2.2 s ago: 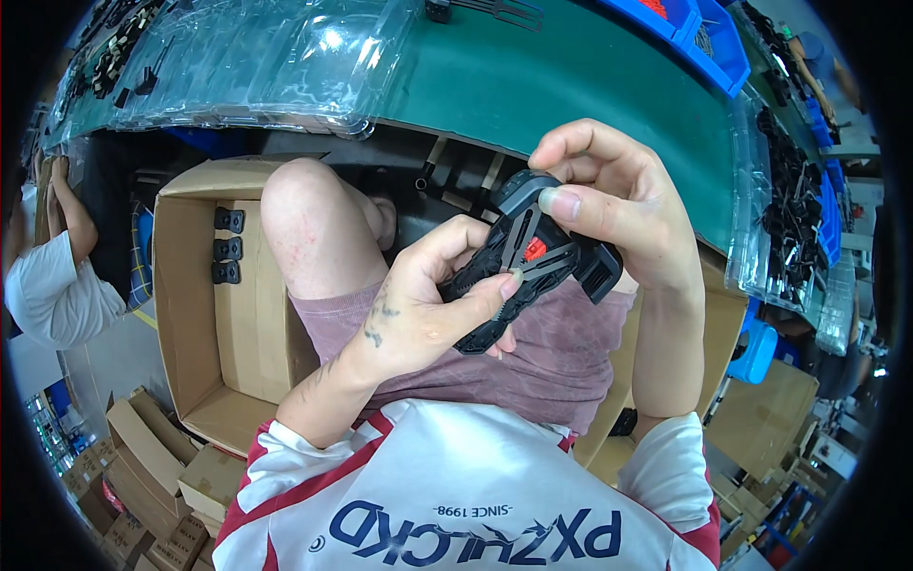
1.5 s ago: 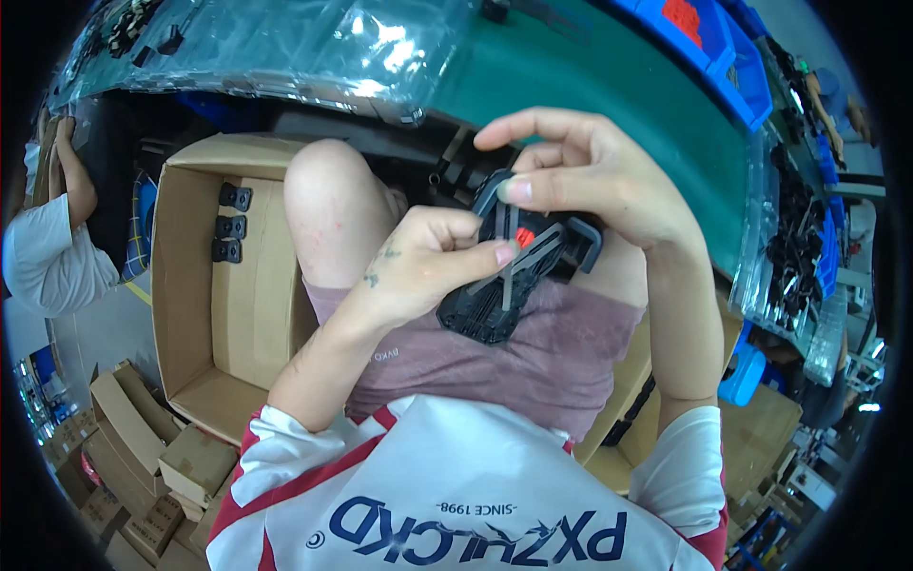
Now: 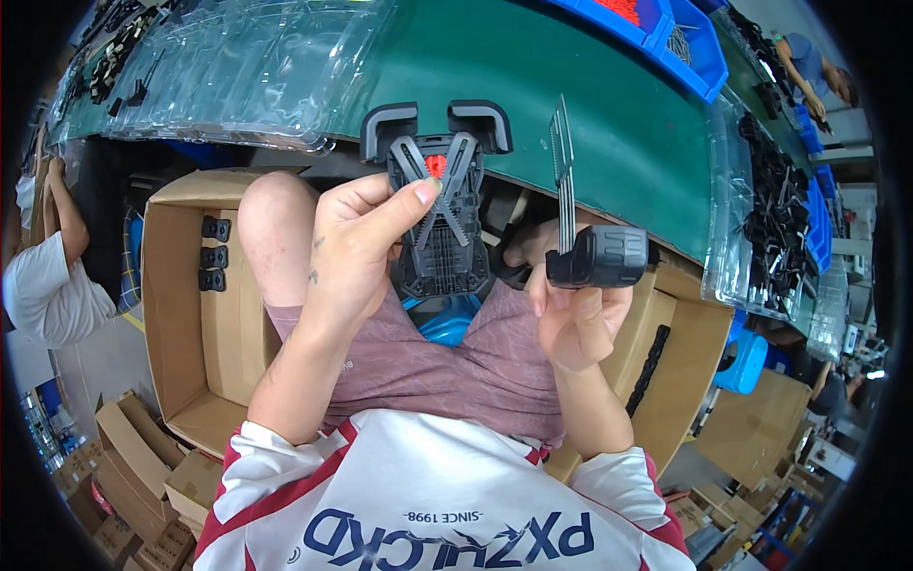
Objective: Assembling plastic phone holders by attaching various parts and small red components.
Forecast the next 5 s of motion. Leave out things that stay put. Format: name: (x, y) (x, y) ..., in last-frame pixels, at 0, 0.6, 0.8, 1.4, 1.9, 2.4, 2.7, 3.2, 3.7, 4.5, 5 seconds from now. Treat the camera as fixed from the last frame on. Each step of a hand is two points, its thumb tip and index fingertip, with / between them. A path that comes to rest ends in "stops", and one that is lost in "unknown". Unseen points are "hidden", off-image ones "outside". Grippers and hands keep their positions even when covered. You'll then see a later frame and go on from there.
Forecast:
black phone holder body: (438, 203) (473, 194) (475, 197) (478, 200) (506, 237) (404, 211) (415, 224) (433, 210) (449, 226) (450, 243) (453, 236)
black clamp with slotted metal plate: (576, 228) (473, 269) (474, 272) (473, 282) (491, 323) (416, 301) (425, 306) (441, 295) (455, 324) (455, 339) (462, 340)
small red gear: hidden hidden hidden hidden hidden hidden hidden (563, 130) (425, 256) (432, 273) (424, 269)
left hand: (426, 187)/(435, 196) (454, 177)/(468, 185) (443, 196)/(466, 187) (464, 275)/(479, 209) (464, 316)/(427, 142) (383, 287)/(293, 141) (393, 295)/(301, 153) (404, 294)/(333, 152) (427, 308)/(370, 160) (431, 317)/(373, 171) (430, 309)/(363, 171)
right hand: (575, 296)/(591, 264) (518, 322)/(538, 308) (502, 327)/(515, 318) (506, 355)/(521, 316) (493, 293)/(521, 166) outside outside (552, 119)/(539, 106) (440, 263)/(436, 255) (441, 272)/(445, 259) (417, 283)/(452, 250)

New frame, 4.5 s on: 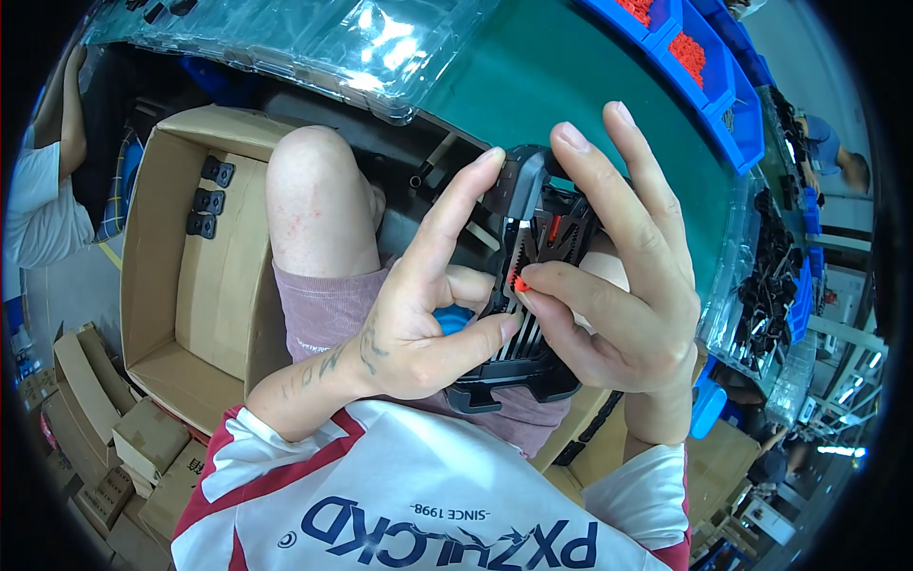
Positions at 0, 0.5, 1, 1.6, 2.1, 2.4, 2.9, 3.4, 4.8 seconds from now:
black phone holder body: (539, 257) (541, 250) (523, 224) (511, 225) (510, 247) (530, 269) (531, 284) (531, 291) (479, 232)
black clamp with slotted metal plate: (519, 348) (525, 350) (515, 310) (495, 310) (496, 331) (513, 348) (519, 364) (526, 363) (485, 312)
small red gear: (522, 283) (525, 279) (498, 254) (483, 256) (484, 275) (504, 293) (508, 307) (508, 317) (459, 252)
small red gear: hidden hidden hidden hidden (682, 219) (556, 301) (551, 312) (549, 318) (499, 261)
left hand: (495, 322)/(479, 163) (493, 314)/(465, 159) (495, 303)/(443, 137) (461, 300)/(418, 141) (468, 315)/(418, 159) (494, 322)/(438, 167) (497, 332)/(437, 170) (509, 329)/(416, 170) (450, 291)/(387, 114)
right hand: (531, 284)/(539, 272) (515, 292)/(556, 267) (687, 87)/(686, 67) (684, 39)/(685, 42) (684, 220)/(683, 190) (557, 315)/(571, 285) (545, 325)/(563, 306) (542, 320)/(571, 324) (747, 105)/(745, 99)

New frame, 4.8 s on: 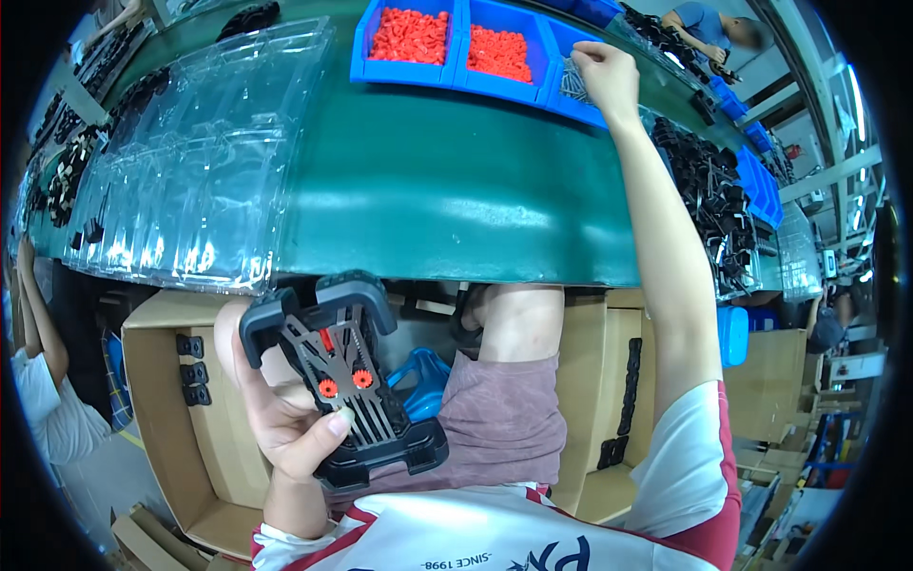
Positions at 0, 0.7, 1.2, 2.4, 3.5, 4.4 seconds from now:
black phone holder body: (337, 365) (343, 377) (340, 376) (370, 345) (363, 346) (385, 343)
black clamp with slotted metal plate: (368, 420) (373, 426) (368, 431) (396, 417) (390, 411) (408, 412)
small red gear: (328, 387) (334, 399) (330, 395) (365, 365) (355, 366) (377, 363)
small red gear: (362, 378) (366, 390) (361, 385) (388, 350) (381, 353) (404, 349)
thin metal spring: hidden hidden (580, 61) (383, 387) (383, 399) (397, 396)
thin metal spring: hidden hidden hidden (429, 406) (433, 389) (408, 389)
left hand: (336, 415)/(238, 316) (341, 421)/(249, 324) (336, 423)/(249, 328) (373, 395)/(282, 317) (363, 397)/(270, 306) (377, 391)/(286, 304)
right hand: (578, 59)/(575, 53) (578, 50)/(575, 52) (593, 47)/(588, 41) (404, 412)/(389, 397) (429, 398)/(420, 365) (424, 400)/(406, 378)

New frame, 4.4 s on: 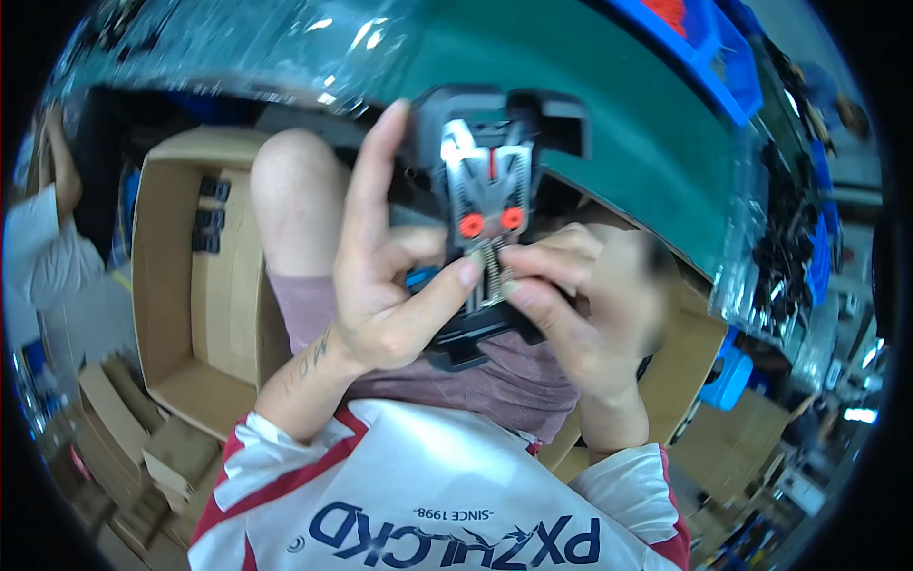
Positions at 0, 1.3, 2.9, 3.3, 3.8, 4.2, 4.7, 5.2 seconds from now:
black phone holder body: (491, 203) (587, 260) (504, 295) (512, 298) (473, 265) (481, 256) (525, 267) (463, 267)
black clamp with slotted metal plate: (488, 300) (570, 329) (474, 358) (491, 364) (477, 343) (477, 323) (465, 344) (452, 367)
small red gear: (471, 226) (574, 274) hidden hidden hidden hidden hidden hidden
small red gear: (512, 218) (590, 274) hidden hidden hidden hidden hidden hidden
thin metal spring: (481, 274) (568, 317) hidden hidden hidden hidden hidden hidden
thin metal spring: (495, 271) (575, 316) hidden hidden hidden hidden hidden hidden
black plastic cover plate: hidden (593, 400) (568, 340) (553, 304) (471, 273) (480, 263) hidden hidden
left hand: (452, 262)/(378, 117) (574, 309)/(564, 209) (488, 313)/(491, 277) (507, 314)/(506, 249) (465, 285)/(469, 237) (464, 280)/(471, 241) (512, 268)/(510, 213) (495, 301)/(479, 188)
right hand: (506, 292)/(502, 254) (587, 405)/(590, 405) (504, 324)/(602, 255) (504, 299)/(529, 240) (493, 294)/(514, 299) (495, 283)/(518, 281) (513, 267)/(540, 230) (503, 252)/(527, 179)

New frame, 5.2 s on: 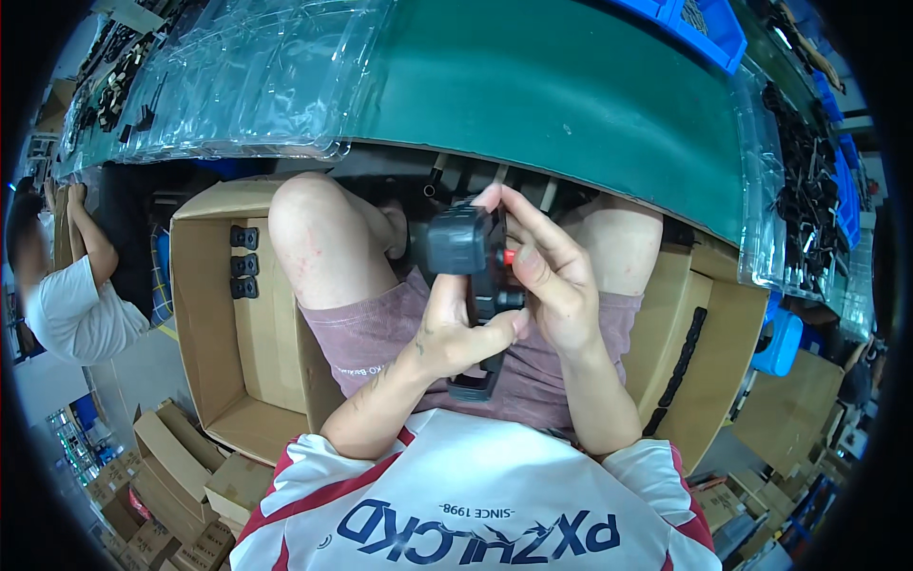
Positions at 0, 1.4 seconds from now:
black phone holder body: (478, 278) (787, 28)
left hand: (513, 308)/(483, 199) (390, 275)/(380, 219)
right hand: (514, 260)/(532, 181) (790, 33)/(797, 50)

